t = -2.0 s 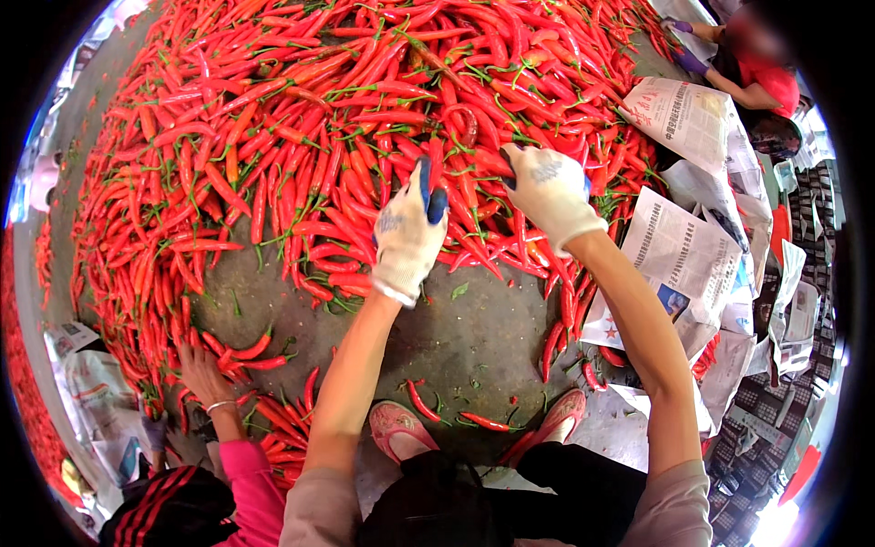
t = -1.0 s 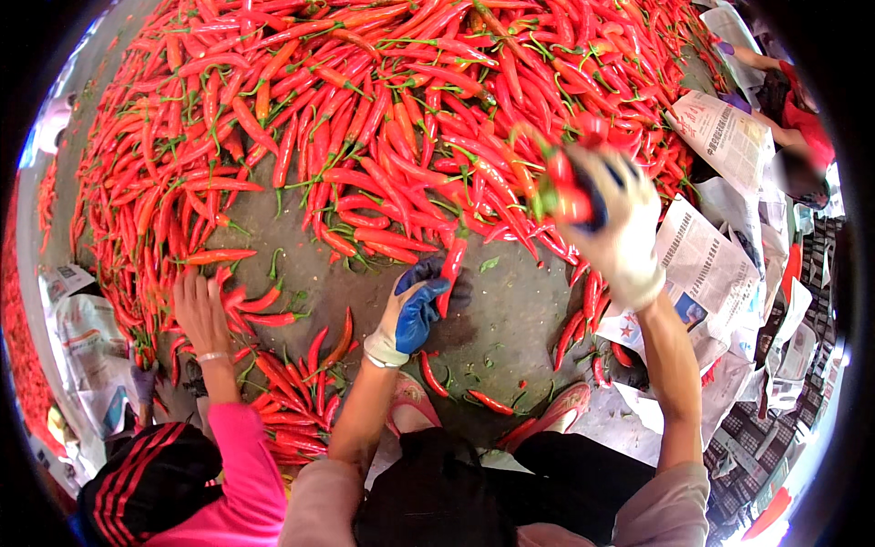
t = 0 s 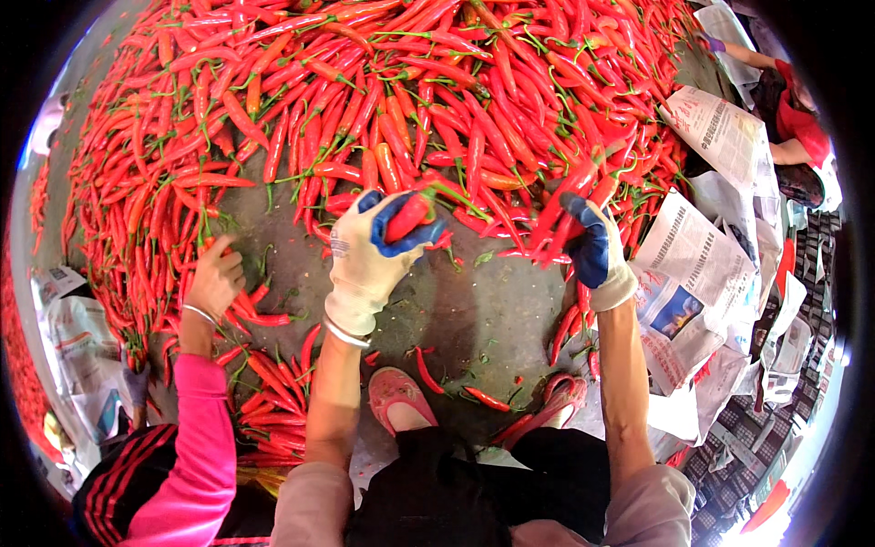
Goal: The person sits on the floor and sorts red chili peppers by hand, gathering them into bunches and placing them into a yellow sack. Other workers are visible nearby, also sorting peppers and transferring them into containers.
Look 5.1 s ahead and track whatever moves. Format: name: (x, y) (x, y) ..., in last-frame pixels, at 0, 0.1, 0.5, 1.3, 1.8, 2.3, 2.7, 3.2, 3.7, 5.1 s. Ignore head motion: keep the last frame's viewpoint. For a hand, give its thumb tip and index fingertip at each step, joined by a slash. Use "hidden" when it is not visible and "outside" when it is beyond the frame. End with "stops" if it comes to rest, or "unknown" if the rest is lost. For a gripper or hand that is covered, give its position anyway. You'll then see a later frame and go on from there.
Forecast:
bunch of red chili peppers: (567, 205) (574, 199) (500, 139) (542, 253) (642, 311) (552, 295) (655, 311) (491, 211) (555, 258) (527, 268)
small bunch of red chili peppers: (410, 215) (398, 197) (440, 143) (397, 265) (458, 131) (510, 280) hidden hidden hidden hidden
handful of red chili peppers: hidden hidden hidden hidden hidden hidden hidden (377, 276) (377, 276) (432, 344)
red chili pepper: hidden hidden hidden hidden hidden hidden hidden hidden (345, 330) (337, 383)
left hand: (425, 236)/(415, 196) (421, 217)/(413, 181) (459, 155)/(451, 151) (433, 283)/(433, 246) (479, 174)/(484, 145) (532, 305)/(519, 272) (448, 242)/(456, 201) (442, 339)/(459, 310) (341, 325)/(339, 306) (444, 366)/(431, 336)
right hand: (573, 200)/(558, 192) (573, 188)/(554, 176) (478, 156)/(504, 155) (546, 288)/(547, 244) (634, 301)/(635, 292) (525, 312)/(540, 287) (632, 296)/(640, 292) (490, 239)/(512, 198) (541, 284)/(529, 246) (522, 292)/(512, 273)

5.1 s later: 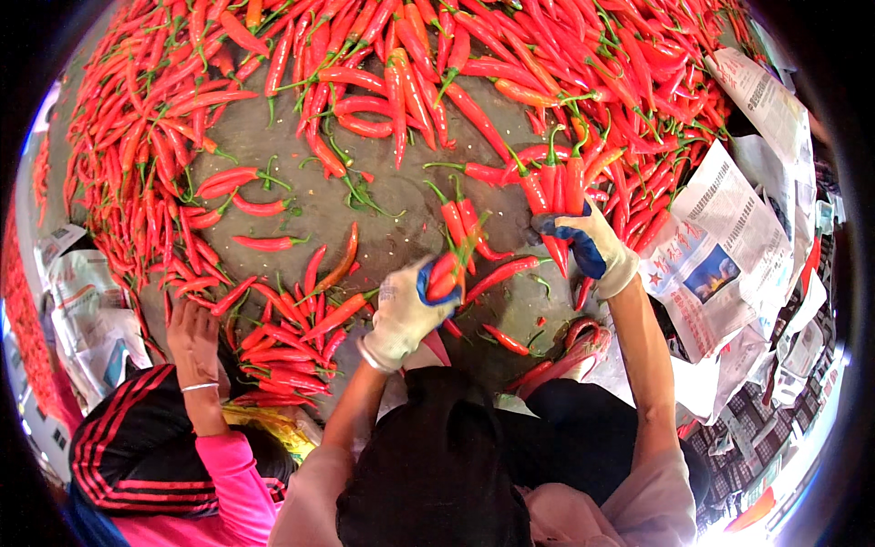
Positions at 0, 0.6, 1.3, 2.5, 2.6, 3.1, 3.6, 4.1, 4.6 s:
bunch of red chili peppers: (558, 194) (503, 222) (530, 239) (503, 182) (497, 184) (507, 263) (498, 268) (507, 116) (517, 209)
handful of red chili peppers: (446, 273) (433, 238) (418, 255) (414, 238) (411, 234) (395, 225) (443, 208) (445, 132) (453, 216)
long curved red chili pepper: (498, 275) (498, 275) (498, 275) (445, 220) (451, 199) (467, 208) hidden hidden hidden
left hand: (459, 300)/(446, 265) (458, 244)/(437, 223) (420, 264)/(422, 233) (412, 245)/(429, 235) (421, 240)/(439, 210) (428, 237)/(411, 212) (454, 227)/(441, 194) (473, 153)/(450, 126) (479, 240)/(470, 209)
right hand: (552, 220)/(541, 199) (497, 250)/(514, 212) (517, 271)/(514, 237) (481, 217)/(496, 173) (486, 219)/(505, 177) (525, 271)/(516, 224) (519, 265)/(506, 236) (489, 138)/(497, 127) (507, 233)/(504, 212)

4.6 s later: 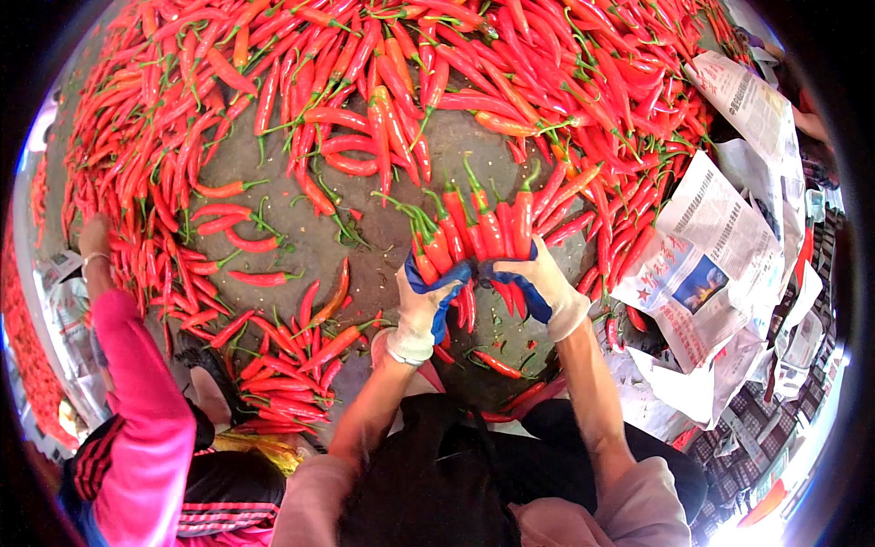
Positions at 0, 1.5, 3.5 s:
bunch of red chili peppers: (499, 239) (598, 212) (465, 237)
handful of red chili peppers: (437, 250) (557, 191) hidden
left hand: (464, 272)/(454, 242) (566, 219)/(565, 187) (442, 264)/(434, 203)
right hand: (490, 264)/(487, 243) (579, 232)/(578, 216) (472, 262)/(487, 207)

